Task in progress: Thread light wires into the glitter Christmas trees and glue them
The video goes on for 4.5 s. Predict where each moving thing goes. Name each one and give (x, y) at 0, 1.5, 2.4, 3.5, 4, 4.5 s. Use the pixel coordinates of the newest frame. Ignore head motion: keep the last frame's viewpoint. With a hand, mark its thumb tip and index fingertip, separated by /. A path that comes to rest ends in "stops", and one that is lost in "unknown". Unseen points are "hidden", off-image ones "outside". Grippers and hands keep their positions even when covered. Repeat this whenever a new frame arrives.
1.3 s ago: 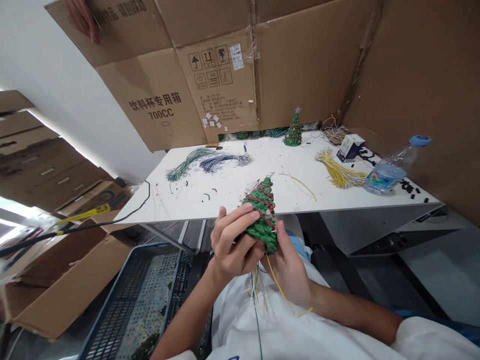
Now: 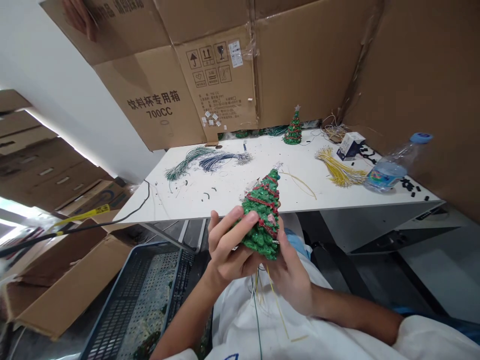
green glitter Christmas tree with wires: (261, 213) (268, 209) (261, 206) (268, 209) (275, 223) (275, 219)
left hand: (262, 241)/(258, 247) (270, 239)/(250, 256) (258, 230)/(250, 252) (254, 231)/(239, 262) unknown
right hand: (276, 227)/(256, 208) (273, 235)/(284, 199) (273, 230)/(275, 188) (271, 238)/(260, 199) (273, 280)/(269, 197) (265, 273)/(269, 198)

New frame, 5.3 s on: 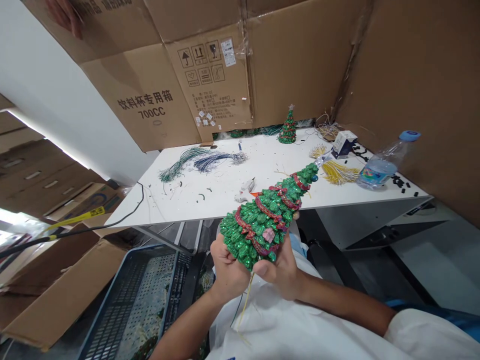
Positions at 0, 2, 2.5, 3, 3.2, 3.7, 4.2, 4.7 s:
green glitter Christmas tree with wires: (265, 220) (266, 221) (266, 223) (265, 213) (268, 209) (269, 205) (261, 204) (260, 203)
left hand: (264, 244)/(242, 267) (268, 256)/(248, 264) (273, 258)/(257, 266) unknown
right hand: (252, 264)/(261, 196) (258, 275)/(261, 203) (254, 270)/(259, 202) (273, 232)/(258, 195) (275, 226)/(260, 193) (278, 214)/(260, 191) (270, 208)/(252, 204) (270, 207)/(257, 207)

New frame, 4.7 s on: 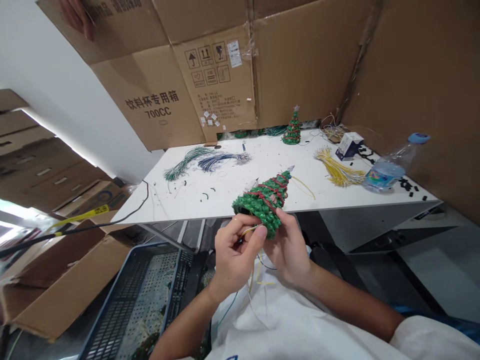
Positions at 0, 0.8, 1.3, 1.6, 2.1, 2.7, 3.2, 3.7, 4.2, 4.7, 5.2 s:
green glitter Christmas tree with wires: (265, 202) (264, 208) (262, 200) (242, 197) (212, 189) (207, 191) (209, 192) (211, 190) stops
white hot glue gun: (251, 186) (251, 186) (251, 188) (251, 189) (251, 191) (264, 192) (252, 210) (250, 213) stops
left hand: (264, 226)/(261, 233) (252, 217)/(254, 218) (261, 232)/(259, 217) (243, 214)/(235, 212) (216, 205)/(210, 205) (201, 208)/(211, 208) (206, 209)/(216, 208) (211, 207)/(220, 209) (211, 207)/(220, 209) stops
right hand: (275, 206)/(261, 206) (279, 198)/(251, 203) (268, 193)/(244, 200) (262, 185)/(237, 215) (247, 199)/(253, 196) (259, 202)/(252, 202) (245, 219)/(246, 219) stops

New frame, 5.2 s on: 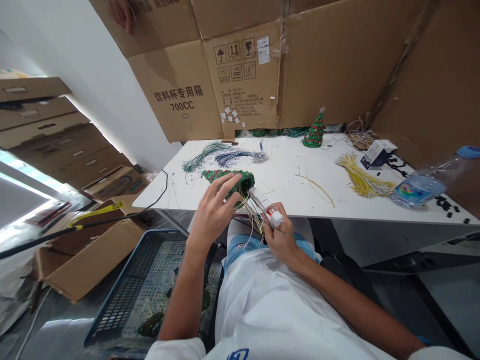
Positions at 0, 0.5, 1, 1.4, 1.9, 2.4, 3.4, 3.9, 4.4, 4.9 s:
green glitter Christmas tree with wires: (233, 182) (234, 183) (233, 183) (232, 181) (232, 177) (249, 185) (264, 193) stops
white hot glue gun: (267, 211) (267, 212) (267, 212) (266, 211) (282, 189) (272, 191) hidden hidden hidden hidden
left hand: (234, 199)/(241, 203) (233, 201)/(242, 203) (232, 200)/(241, 203) (231, 197)/(238, 199) (240, 190)/(229, 190) (253, 199)/(244, 199) (265, 210)/(260, 210) (259, 208)/(254, 207) stops
right hand: (264, 216)/(262, 219) (263, 218)/(263, 219) (264, 219)/(263, 221) (261, 217)/(261, 218) (278, 197)/(272, 194) (272, 201)/(272, 193) (269, 210)/(271, 201) (288, 190)/(276, 199) (309, 183)/(306, 192) (321, 174)/(318, 171)

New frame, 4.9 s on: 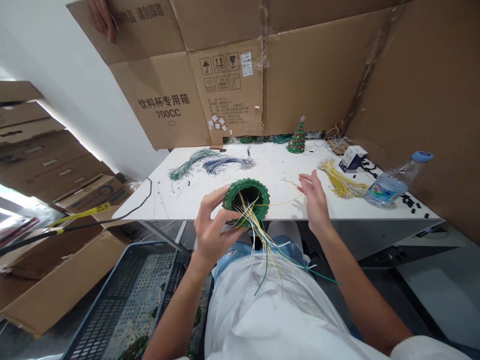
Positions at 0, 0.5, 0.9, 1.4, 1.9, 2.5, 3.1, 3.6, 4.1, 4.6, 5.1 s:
green glitter Christmas tree with wires: (247, 200) (254, 207) (269, 191) (273, 194) (270, 198) (269, 199) (269, 187) (263, 186) (254, 188) (247, 185) (250, 188)
left hand: (246, 217)/(240, 217) (252, 224)/(246, 223) (242, 224)/(251, 206) (264, 223)/(266, 218) (260, 222)/(263, 226) (259, 221)/(260, 225) (270, 227)/(234, 187) (258, 232)/(243, 188) (270, 234)/(234, 190) (263, 226)/(227, 191) (265, 228)/(232, 190)
right hand: (302, 180)/(301, 177) (279, 202)/(244, 212) (278, 205)/(279, 183) (286, 212)/(279, 181) (281, 214)/(279, 185) (275, 219)/(281, 184) (283, 213)/(288, 174) (270, 232)/(280, 182) (266, 233)/(271, 187) (307, 186)/(306, 185) (310, 195)/(311, 195)

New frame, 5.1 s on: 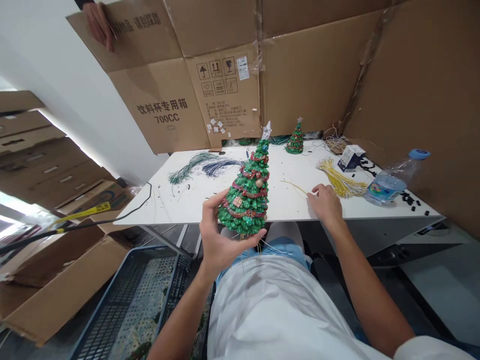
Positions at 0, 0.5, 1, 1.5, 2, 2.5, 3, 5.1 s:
green glitter Christmas tree with wires: (248, 191) (250, 192) (249, 193) (247, 191) (247, 191) (247, 191) (250, 192) (240, 197)
thin yellow light wire: (302, 190) (305, 187) (309, 180) (307, 191) (310, 192) (326, 177) (321, 178) (303, 198)
left hand: (264, 230)/(230, 193) (265, 229)/(232, 195) (264, 230)/(231, 195) (263, 228)/(229, 194) (263, 228)/(229, 193) (263, 228)/(229, 193) (263, 239)/(230, 198) (202, 224)/(232, 195)
right hand: (309, 195)/(311, 195) (311, 190)/(312, 194) (317, 182)/(317, 186) (319, 189)/(316, 188) (314, 190)/(309, 190) (322, 178)/(318, 177) (317, 181)/(317, 182) (302, 196)/(301, 198)

